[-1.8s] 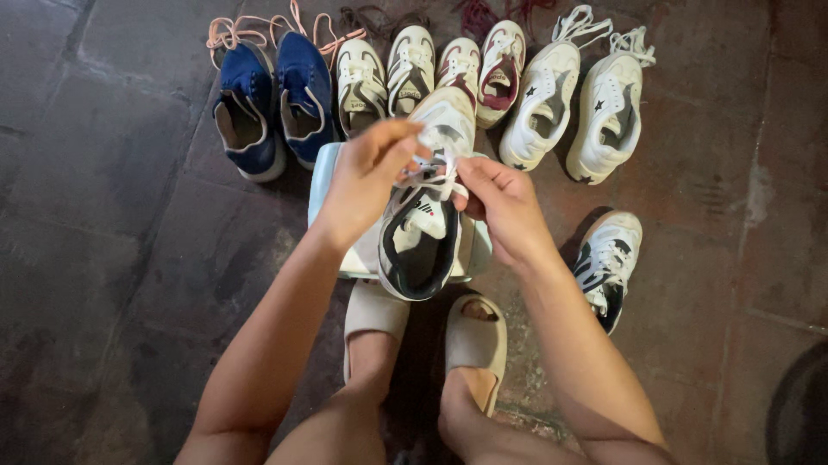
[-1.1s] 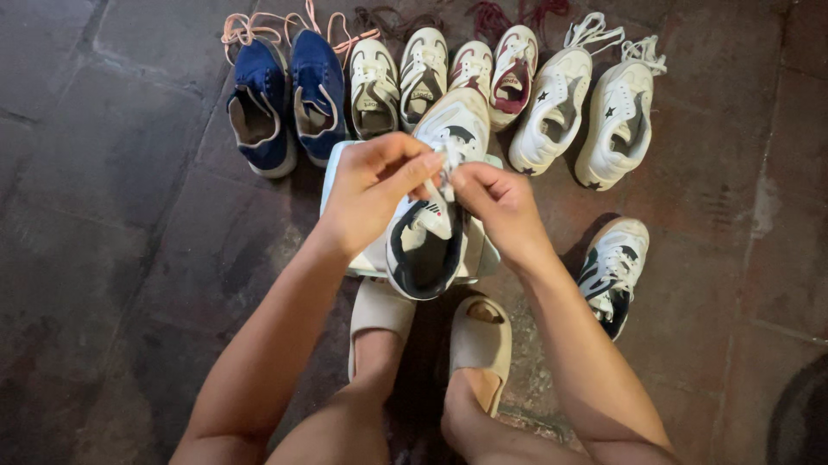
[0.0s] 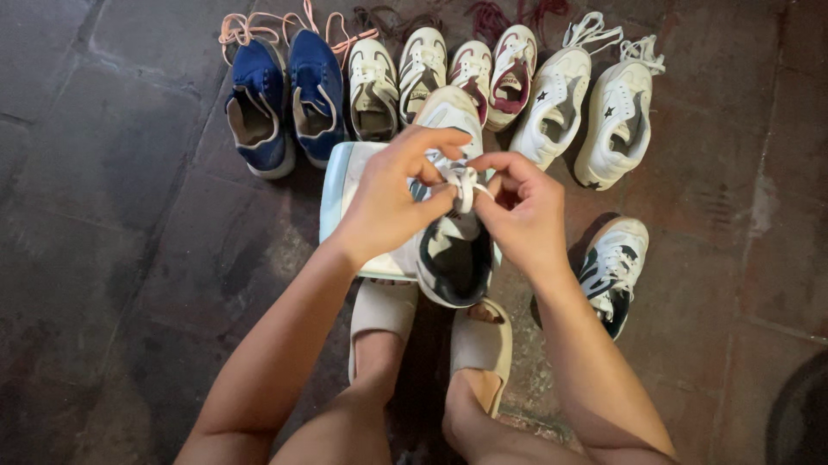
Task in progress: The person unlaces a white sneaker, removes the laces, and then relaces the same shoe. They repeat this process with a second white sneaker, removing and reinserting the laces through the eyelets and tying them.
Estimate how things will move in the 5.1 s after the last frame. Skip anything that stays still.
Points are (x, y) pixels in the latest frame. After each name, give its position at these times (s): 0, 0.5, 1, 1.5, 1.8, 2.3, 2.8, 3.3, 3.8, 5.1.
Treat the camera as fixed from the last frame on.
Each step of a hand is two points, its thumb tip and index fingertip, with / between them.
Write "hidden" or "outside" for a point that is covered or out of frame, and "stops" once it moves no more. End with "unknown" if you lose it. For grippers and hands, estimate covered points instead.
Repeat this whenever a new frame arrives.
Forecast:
white shoelace: (462, 182) (455, 171) (452, 157) (449, 165) (448, 165) (451, 170) (456, 171) (469, 169) (452, 162) (459, 165)
left hand: (447, 195)/(465, 141) (327, 105)/(306, 77) (439, 219)/(426, 186) (429, 210)/(411, 199) (434, 214)/(412, 201) (432, 223)/(412, 206) (433, 219)/(414, 206) (428, 211)/(411, 205) (428, 212)/(409, 180) (452, 204)/(454, 195)
right hand: (476, 189)/(476, 164) (634, 146)/(644, 128) (460, 204)/(460, 184) (447, 202)/(452, 196) (451, 206)/(463, 204) (452, 219)/(458, 206) (480, 190)/(492, 166) (543, 154)/(547, 153) (447, 206)/(454, 191) (481, 208)/(484, 174)

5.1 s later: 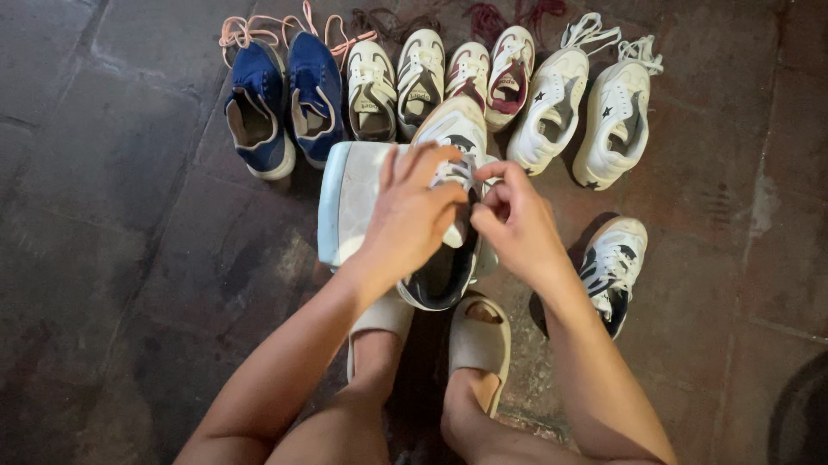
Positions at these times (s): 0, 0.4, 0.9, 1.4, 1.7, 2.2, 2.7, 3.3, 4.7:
white shoelace: (458, 168) (461, 166) (450, 171) (448, 172) (423, 165) (455, 185) (489, 189) (449, 165) (440, 156)
left hand: (451, 207)/(453, 198) (454, 217)/(460, 191) (393, 142)/(387, 128) (424, 160)/(423, 160) (250, 88)/(266, 89) (482, 186)/(493, 167) (423, 187)/(427, 180) (431, 182)/(428, 173) (418, 115)/(421, 118)
right hand: (480, 211)/(483, 177) (482, 209)/(486, 182) (481, 210)/(486, 184) (484, 212)/(488, 187) (485, 213)/(491, 189) (468, 226)/(471, 173) (655, 158)/(712, 129) (463, 185)/(463, 167) (451, 167)/(452, 154)

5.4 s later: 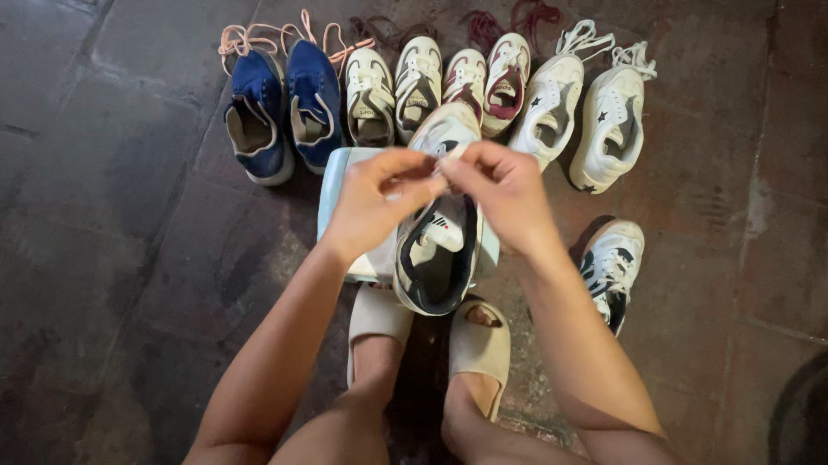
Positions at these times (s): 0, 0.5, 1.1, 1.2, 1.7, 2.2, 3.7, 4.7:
white shoelace: (446, 158) (436, 142) (427, 149) (444, 136) (451, 152) (451, 152) (443, 139) (441, 156)
left hand: (433, 181)/(431, 162) (416, 138)/(418, 129) (412, 169)/(417, 146) (407, 169)/(416, 135) (439, 192)/(437, 186) (464, 430)/(481, 432) (403, 131)/(399, 108) (467, 220)/(452, 185)
right hand: (449, 165)/(449, 175) (432, 185)/(434, 176) (451, 145)/(453, 134) (464, 153)/(468, 132) (476, 202)/(478, 206) (481, 205)/(477, 208) (471, 201)/(469, 208) (483, 171)/(478, 181)

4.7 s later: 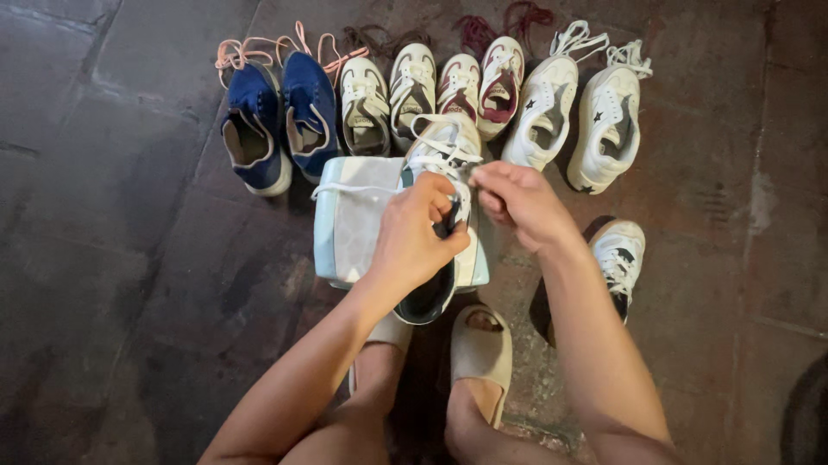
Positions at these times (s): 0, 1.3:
white shoelace: (437, 163) (462, 166)
left hand: (464, 228)/(449, 192) (482, 241)/(433, 204)
right hand: (479, 178)/(475, 187) (518, 172)/(514, 177)

